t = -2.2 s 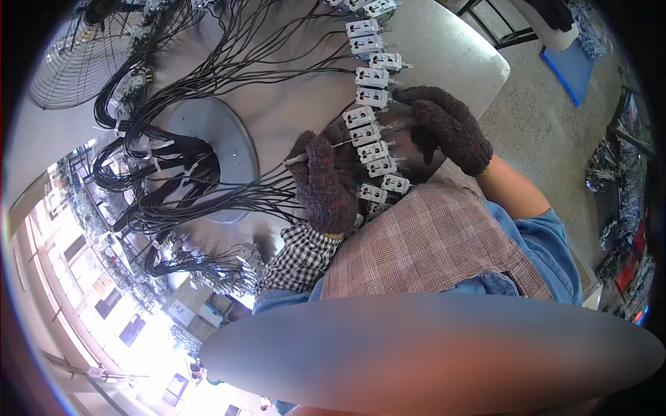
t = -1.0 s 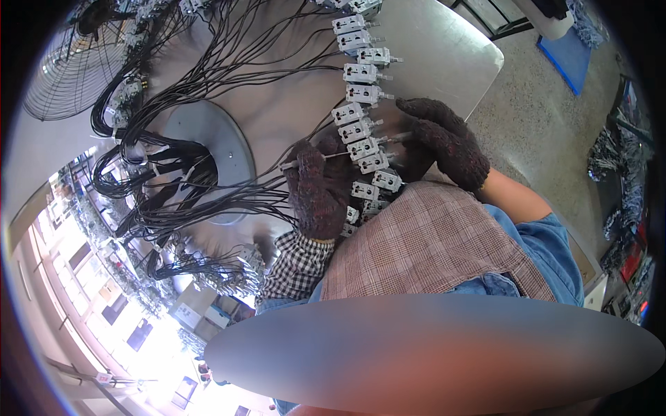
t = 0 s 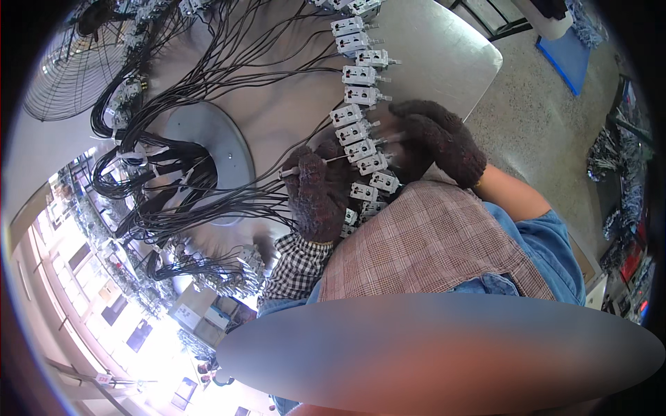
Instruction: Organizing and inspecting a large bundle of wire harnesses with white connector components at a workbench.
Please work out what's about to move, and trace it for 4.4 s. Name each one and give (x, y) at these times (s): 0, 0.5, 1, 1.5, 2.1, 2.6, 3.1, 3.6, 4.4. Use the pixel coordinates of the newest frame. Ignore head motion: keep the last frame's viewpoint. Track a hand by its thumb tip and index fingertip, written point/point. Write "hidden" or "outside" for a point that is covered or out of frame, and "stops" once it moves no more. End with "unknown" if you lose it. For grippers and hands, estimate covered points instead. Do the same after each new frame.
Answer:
small metal screwdriver: (309, 167) (310, 172) (311, 173) (308, 171) (307, 172) (307, 170) (308, 169) (317, 178) (320, 177)
thin grey-handled screwdriver: (394, 138) (395, 137) (395, 135) (394, 135) (393, 136) (394, 135) (394, 134) (417, 145) (406, 154)
left hand: (313, 160)/(328, 148) (317, 166)/(313, 150) (326, 163)/(324, 161) (314, 164)/(313, 153) (316, 162)/(322, 160) (315, 162)/(317, 152) (314, 161)/(316, 154) (315, 176)/(326, 174) (321, 173)/(328, 161)
right hand: (417, 122)/(401, 110) (408, 133)/(394, 113) (407, 131)/(387, 110) (407, 125)/(389, 109) (405, 128)/(391, 114) (410, 120)/(391, 113) (407, 118)/(391, 114) (437, 137)/(421, 121) (417, 161)/(412, 137)

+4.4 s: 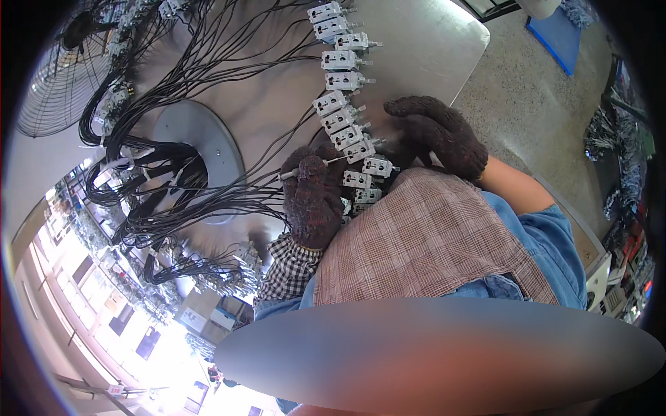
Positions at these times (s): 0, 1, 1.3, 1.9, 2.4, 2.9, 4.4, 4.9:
thin grey-handled screwdriver: (395, 138) (394, 138) (394, 138) (393, 138) (394, 137) (394, 138) (354, 146) (321, 160)
left hand: (309, 164)/(316, 152) (313, 174)/(318, 162) (310, 173)/(315, 159) (324, 170)/(328, 165) (321, 173)/(327, 167) (306, 172)/(319, 164) (326, 162)/(340, 151) (334, 174)/(339, 159)
right hand: (408, 145)/(401, 121) (404, 138)/(391, 115) (405, 143)/(395, 121) (408, 133)/(391, 113) (404, 135)/(392, 116) (411, 130)/(394, 114) (366, 160)/(365, 138) (342, 165)/(327, 147)

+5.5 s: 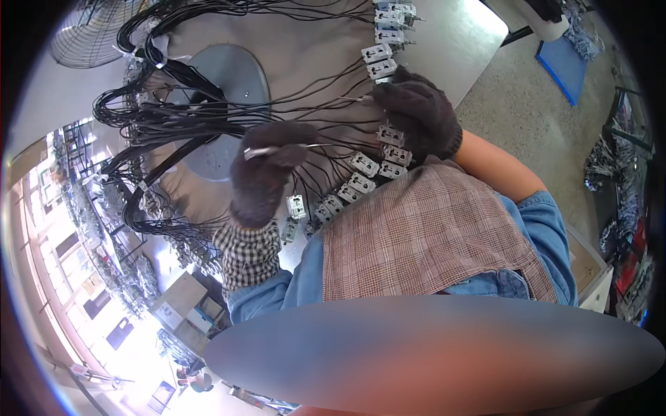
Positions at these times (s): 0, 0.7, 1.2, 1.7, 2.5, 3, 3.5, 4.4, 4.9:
small metal screwdriver: (277, 150) (268, 148) (275, 132) (290, 120) (283, 111) (267, 112) (266, 104) (340, 76) (349, 69)
thin grey-handled screwdriver: (370, 98) (419, 93) (409, 96) (403, 98) hidden hidden hidden (400, 47) (456, 64)
black wire harness bundle with white connectors: (276, 120) (274, 112) (281, 99) (283, 91) (268, 95) (263, 94) (275, 92) (269, 116) (265, 118)
left hand: (294, 150)/(306, 137) (271, 148)/(276, 132) (275, 132)/(280, 118) (281, 122)/(287, 110) (280, 110)/(284, 95) (266, 108)/(266, 96) (258, 100)/(269, 86) (344, 67)/(358, 62) (349, 62)/(361, 58)
right hand: (385, 116)/(371, 96) (433, 118)/(434, 99) (435, 115)/(435, 98) (426, 114)/(417, 102) (410, 92)/(397, 73) (383, 69)/(368, 50) (381, 54)/(370, 41) (419, 45)/(403, 33) (476, 57)/(463, 47)

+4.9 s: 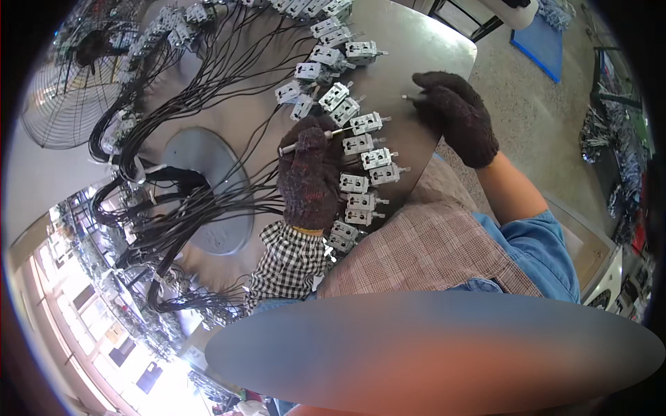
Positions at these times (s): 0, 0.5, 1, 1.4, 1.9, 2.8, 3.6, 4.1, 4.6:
thin grey-handled screwdriver: (420, 101) (405, 116) (404, 115) (405, 116) (402, 115) (403, 116) (405, 114) (401, 115) (397, 118)
right hand: (440, 89)/(425, 79) (422, 99)/(407, 95) (422, 99)/(405, 97) (424, 104)/(407, 95) (420, 97)/(405, 96) (420, 98)/(402, 92) (423, 98)/(406, 85) (419, 96)/(400, 89) (414, 102)/(398, 93)

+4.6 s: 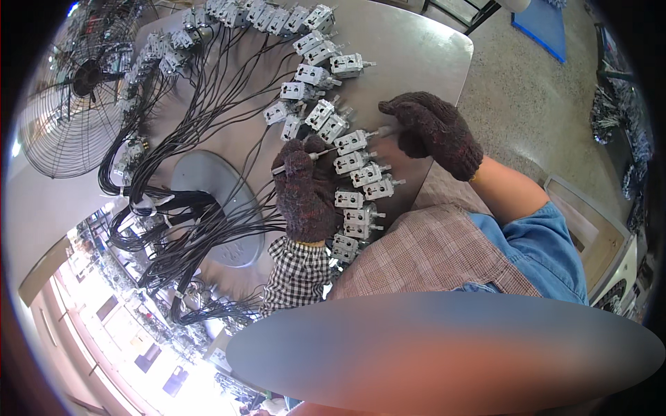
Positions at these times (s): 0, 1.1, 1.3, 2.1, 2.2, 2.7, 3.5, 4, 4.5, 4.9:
small metal screwdriver: (302, 161) (302, 162) (301, 162) (300, 162) (301, 163) (301, 180) stops
thin grey-handled screwdriver: (389, 130) (388, 126) (388, 126) (388, 126) (389, 126) (397, 146) (386, 150) stops
left hand: (291, 157)/(301, 145) (301, 164)/(296, 147) (298, 162)/(300, 141) (291, 158)/(299, 140) (295, 159)/(303, 143) (299, 174)/(311, 160) (299, 166)/(320, 159) (299, 165)/(321, 160) (302, 166)/(322, 158) (295, 169)/(317, 156)
right hand: (405, 113)/(389, 103) (401, 103)/(384, 109) (400, 101)/(384, 106) (404, 104)/(388, 99) (402, 106)/(386, 103) (414, 127)/(400, 120) (403, 135)/(388, 118) stops

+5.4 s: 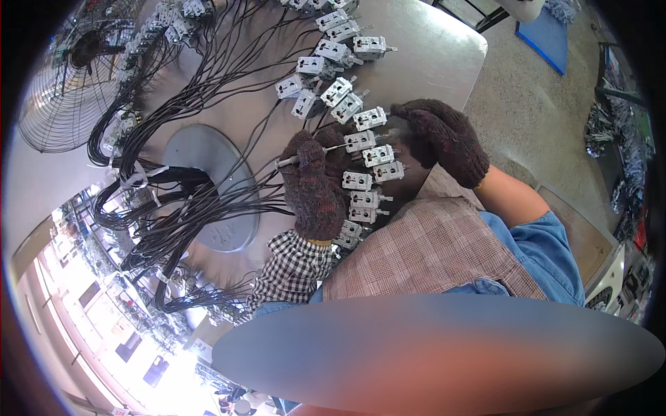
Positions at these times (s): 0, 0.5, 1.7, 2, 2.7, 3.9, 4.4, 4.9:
small metal screwdriver: (308, 156) (310, 155) (310, 155) (311, 155) (318, 165) stops
thin grey-handled screwdriver: (399, 132) (399, 131) (400, 132) (404, 131) (408, 149) stops
left hand: (310, 142)/(325, 135) (307, 139)/(327, 135) (311, 142)/(332, 136) (310, 143)/(329, 136) (312, 162)/(320, 142) (322, 162)/(323, 149) (319, 162)/(320, 150) (318, 159)/(326, 140)
right hand: (414, 124)/(403, 105) (418, 114)/(400, 108) (417, 114)/(401, 103) (425, 115)/(409, 103) (430, 135)/(411, 126) (427, 127)/(408, 122) (421, 129)/(401, 129) (422, 136)/(404, 127)

